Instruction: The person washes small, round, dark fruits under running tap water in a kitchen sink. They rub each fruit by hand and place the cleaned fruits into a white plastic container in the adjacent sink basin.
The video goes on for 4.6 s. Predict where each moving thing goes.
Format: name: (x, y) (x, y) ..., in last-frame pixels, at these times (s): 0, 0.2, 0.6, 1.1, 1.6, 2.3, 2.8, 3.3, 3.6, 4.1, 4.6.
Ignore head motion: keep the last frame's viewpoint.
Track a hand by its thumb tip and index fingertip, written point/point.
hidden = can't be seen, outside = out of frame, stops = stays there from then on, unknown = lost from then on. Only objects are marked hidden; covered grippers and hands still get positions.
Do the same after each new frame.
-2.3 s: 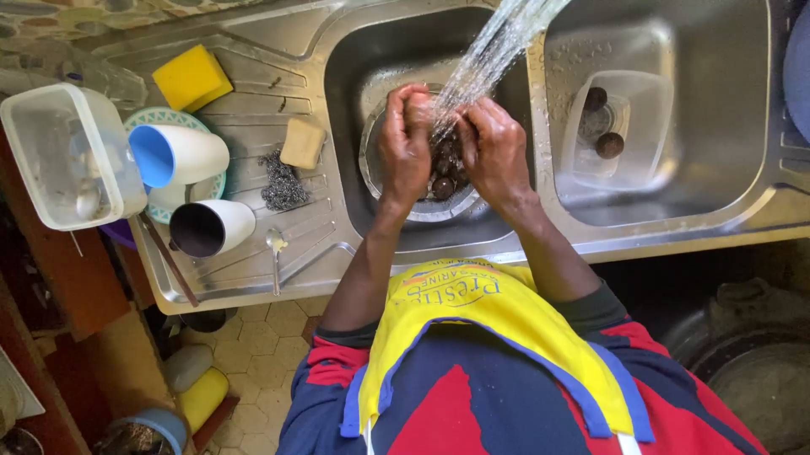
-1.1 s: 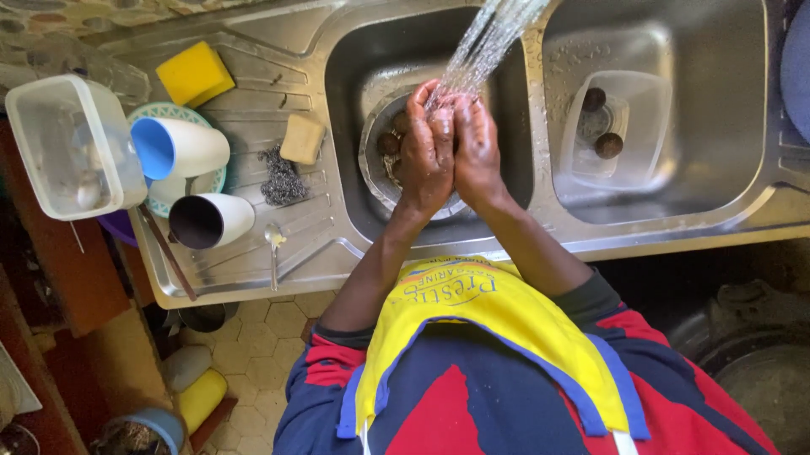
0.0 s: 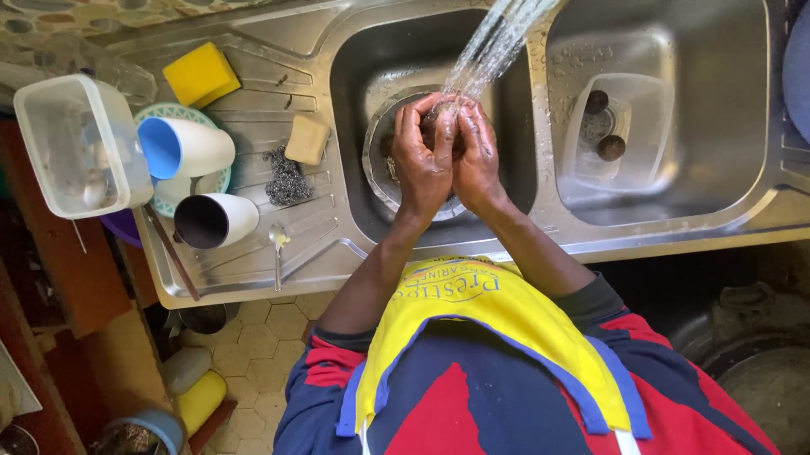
small round dark brown fruit: (437, 124) (446, 129) (443, 128) (428, 115) (443, 122) (427, 124) (422, 127) (413, 137) (423, 157) (409, 116) (439, 128)
left hand: (447, 118)/(439, 97) (454, 129)/(455, 106) (421, 110)/(424, 100) (444, 122)/(423, 87) (459, 123)/(447, 91) (439, 116)/(437, 106) (440, 120)/(426, 106) (429, 132)/(423, 128) (432, 129)/(441, 139) (397, 112)/(400, 92) (419, 112)/(447, 115)
right hand: (456, 110)/(447, 99) (463, 116)/(462, 98) (461, 121)/(453, 100) (452, 116)/(454, 109) (470, 108)/(444, 95) (462, 98)/(448, 96) (447, 137)/(448, 139) (437, 151)/(438, 163) (439, 155)/(444, 157) (458, 149)/(450, 138) (442, 152)/(429, 144)

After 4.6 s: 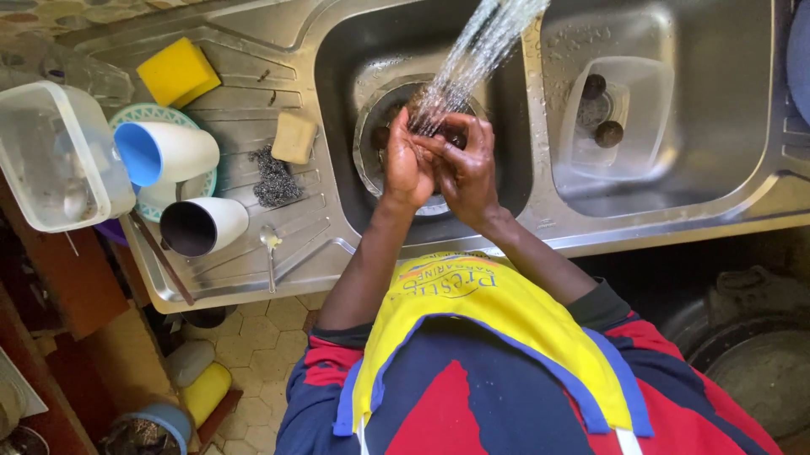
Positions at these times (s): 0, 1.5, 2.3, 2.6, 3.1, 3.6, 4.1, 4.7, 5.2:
small round dark brown fruit: (427, 120) (449, 134) (441, 120) (537, 98) (575, 152) (585, 110) stops
small round dark brown fruit: hidden hidden hidden hidden hidden hidden (456, 167) (435, 118) (436, 115)
left hand: (406, 102)/(435, 104) (187, 82)/(196, 46) (246, 124)/(244, 96) (310, 149)/(317, 128) (345, 144)/(358, 138) (424, 149)/(418, 153) (465, 185)/(467, 157) (416, 116)/(429, 96) (434, 120)/(431, 93)
right hand: (430, 146)/(416, 138) (451, 130)/(439, 112) (459, 109)/(440, 87) (522, 101)/(545, 77) (577, 147)/(594, 133) (525, 130)/(537, 109) (497, 153)/(499, 134) (453, 105)/(464, 85) (456, 98)/(449, 88)

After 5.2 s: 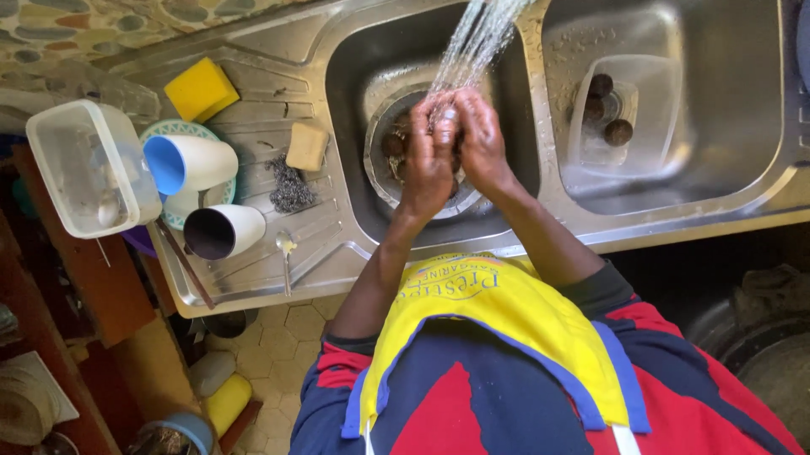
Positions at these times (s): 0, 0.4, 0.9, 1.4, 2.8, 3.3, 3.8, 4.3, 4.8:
small round dark brown fruit: (443, 121) (447, 125) (441, 129) (439, 129) (450, 133) (448, 131) (431, 133) (447, 138) (446, 127)
left hand: (441, 125)/(438, 101) (452, 131)/(443, 103) (439, 122)/(444, 107) (432, 122)/(440, 105) (462, 136)/(467, 141) (473, 135)/(461, 112) (446, 122)/(440, 123) (437, 115)/(456, 116) (461, 117)/(422, 89)
right hand: (462, 105)/(456, 96) (468, 100)/(446, 112) (437, 118)/(420, 91) (447, 116)/(429, 111) (466, 101)/(436, 120) (474, 84)/(433, 106) (448, 102)/(420, 108) (463, 102)/(438, 114) (463, 111)/(439, 120)

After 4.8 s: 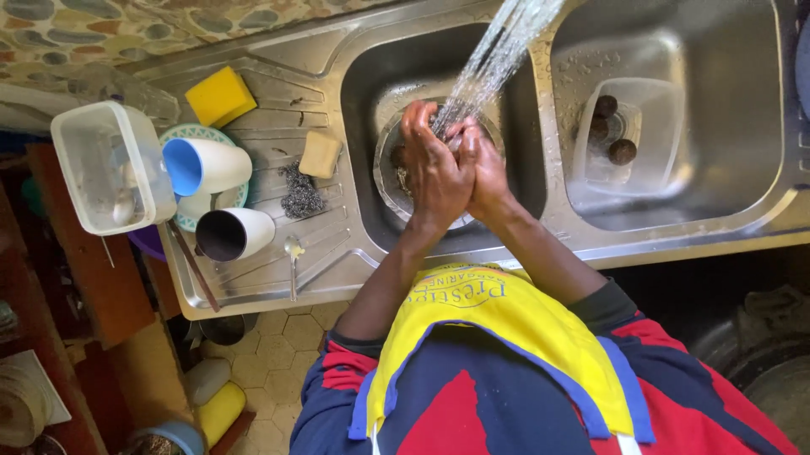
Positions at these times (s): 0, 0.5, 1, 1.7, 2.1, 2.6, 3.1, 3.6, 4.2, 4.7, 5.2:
small round dark brown fruit: (454, 139) hidden hidden (433, 121) (433, 122) (450, 123) (448, 141) (436, 133) (435, 139) (439, 150) (439, 150)
left hand: (469, 130)/(432, 103) (480, 99)/(464, 61) (399, 75)/(426, 105) (419, 105)/(429, 93) (442, 105)/(433, 101) (458, 110)/(448, 106) (462, 136)/(445, 103) (441, 133)/(433, 102) (434, 128)/(431, 108) (432, 128)/(433, 131) (434, 125)/(441, 139)
right hand: (471, 124)/(446, 133) (486, 88)/(481, 67) (417, 139)/(433, 116) (453, 104)/(440, 90) (455, 114)/(434, 98) (471, 103)/(454, 104) (473, 136)/(469, 141) (463, 139)/(460, 149) (472, 144)/(456, 156) (472, 146)/(456, 152) (473, 143)/(456, 149)

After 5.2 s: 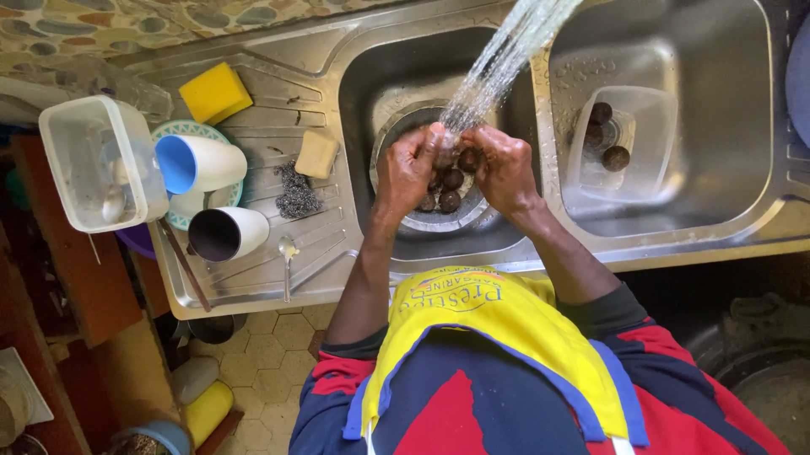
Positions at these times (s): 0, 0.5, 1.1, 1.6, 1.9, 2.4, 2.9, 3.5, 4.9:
small round dark brown fruit: (443, 149) (448, 141) (449, 142) (447, 145) (451, 150) (447, 145) (451, 140) (473, 134) (472, 132)
left hand: (440, 125)/(446, 139) (462, 149)/(436, 114) (456, 142)/(443, 157) (474, 153)/(451, 128) (452, 141)/(473, 147) (473, 129)/(467, 114) (478, 121)/(472, 124) (446, 101)/(446, 94) (305, 102)/(300, 103)
right hand: (478, 144)/(460, 150) (479, 135)/(472, 151) (480, 138)/(463, 146) (469, 137)/(461, 147) (507, 103)/(503, 92) (494, 108)/(541, 67) (482, 124)/(526, 81) (491, 117)/(472, 112) (478, 96)/(472, 114)

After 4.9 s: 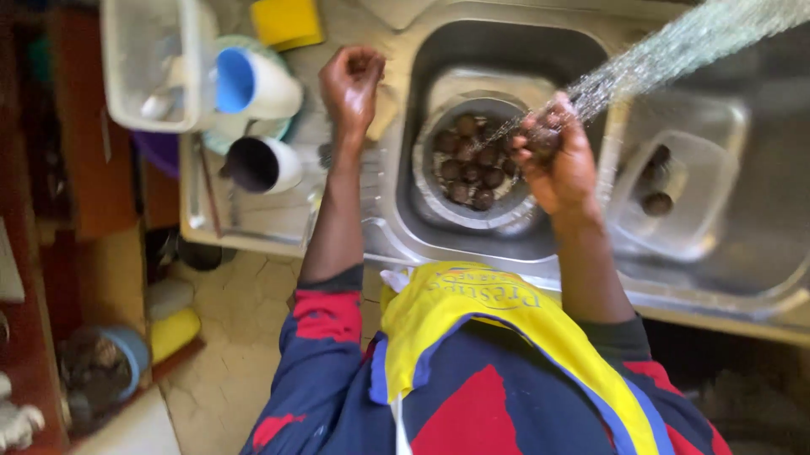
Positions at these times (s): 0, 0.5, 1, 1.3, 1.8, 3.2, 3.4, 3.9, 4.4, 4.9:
small round dark brown fruit: (543, 136) (539, 130) (562, 117) hidden hidden (540, 148) (601, 163) (658, 214) (664, 209) (673, 202)
left hand: (381, 56)/(374, 56) (354, 42)/(357, 39) (561, 81)/(565, 106) (548, 78)/(561, 81) (551, 130)/(551, 104) (521, 113)/(528, 127) (502, 150)/(517, 147) (445, 155)/(453, 159) (454, 151)/(454, 151) (486, 218)/(492, 192)
right hand: (563, 101)/(550, 118) (570, 95)/(549, 107) (575, 109)/(567, 71) (544, 116)/(548, 86) (571, 100)/(557, 99) (520, 156)/(531, 126) (606, 159)/(592, 140) (624, 212)/(651, 207) (644, 180)/(656, 173) (582, 186)/(583, 172)

